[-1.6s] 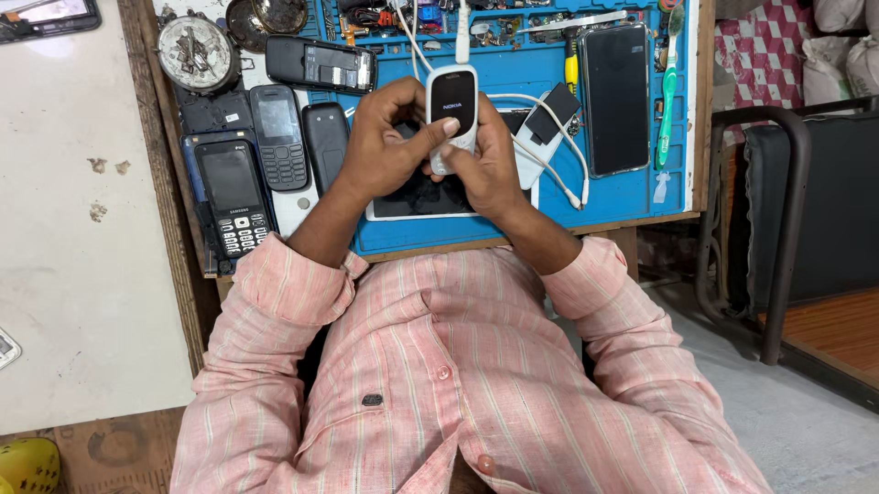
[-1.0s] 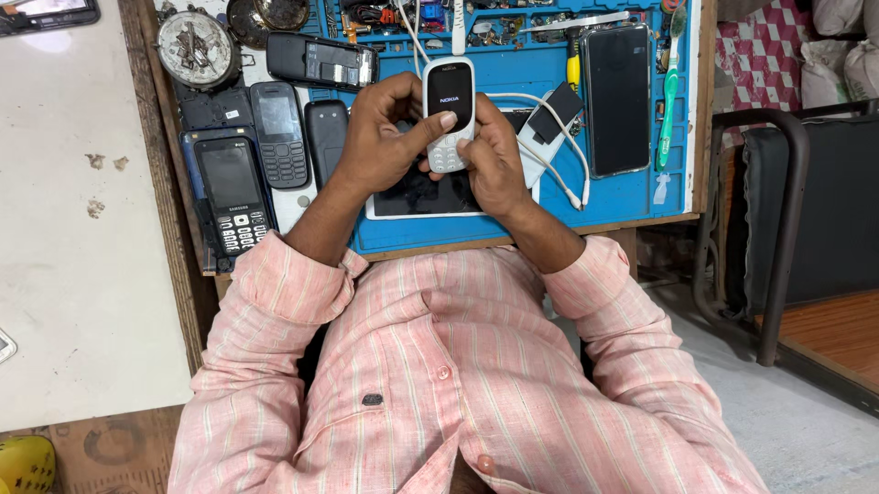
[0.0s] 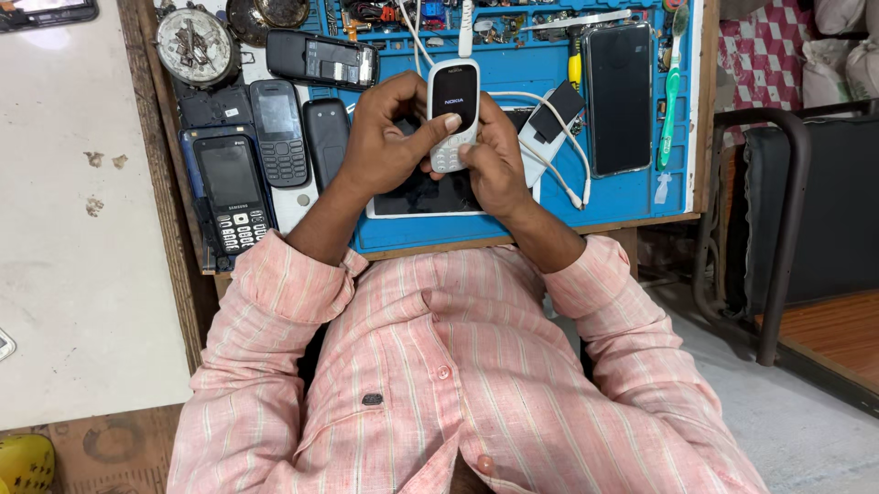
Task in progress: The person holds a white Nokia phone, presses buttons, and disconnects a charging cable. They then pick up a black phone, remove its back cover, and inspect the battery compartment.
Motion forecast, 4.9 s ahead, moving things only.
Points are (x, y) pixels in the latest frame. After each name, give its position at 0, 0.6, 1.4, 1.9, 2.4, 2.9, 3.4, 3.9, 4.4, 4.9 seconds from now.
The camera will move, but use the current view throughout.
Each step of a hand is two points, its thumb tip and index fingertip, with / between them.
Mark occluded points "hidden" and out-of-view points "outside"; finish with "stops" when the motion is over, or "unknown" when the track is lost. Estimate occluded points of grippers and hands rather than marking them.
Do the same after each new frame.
right hand: (469, 150)/(446, 96) (468, 141)/(445, 97) (491, 121)/(443, 103) (524, 125)/(443, 99) (522, 127)/(442, 98) (515, 129)/(443, 102) stops

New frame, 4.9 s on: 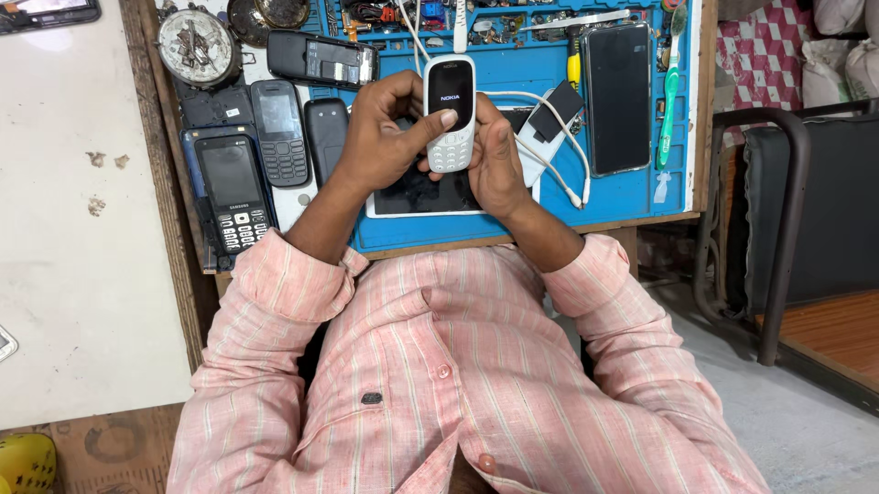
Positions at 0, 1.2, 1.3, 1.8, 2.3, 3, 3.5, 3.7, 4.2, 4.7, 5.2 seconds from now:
right hand: (509, 128)/(441, 102) (509, 129)/(442, 106) (509, 128)/(442, 105) (512, 123)/(443, 103) (513, 127)/(446, 98) (512, 126)/(446, 94) (512, 125)/(448, 91) (510, 127)/(448, 91) (509, 130)/(446, 98) (508, 131)/(446, 94) (433, 162)/(441, 104)

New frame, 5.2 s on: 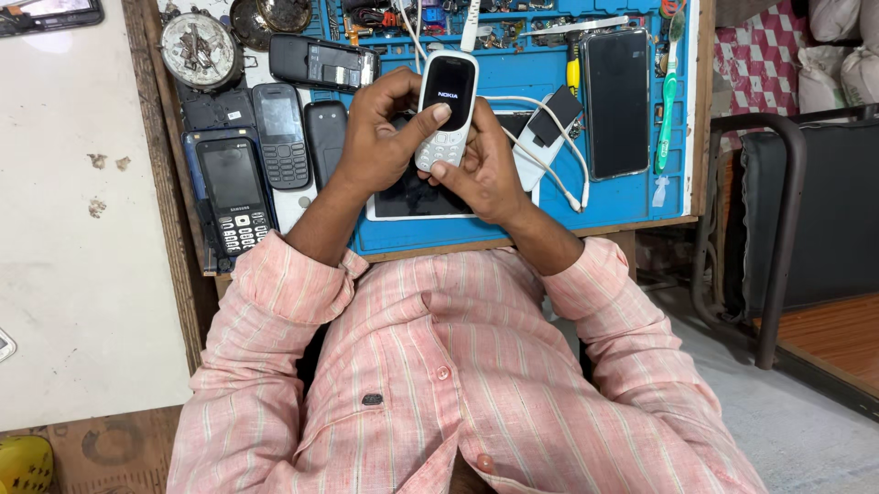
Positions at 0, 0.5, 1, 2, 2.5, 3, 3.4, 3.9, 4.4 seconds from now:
right hand: (434, 162)/(441, 104) (445, 158)/(443, 103) (460, 150)/(447, 93) (422, 178)/(443, 103) stops

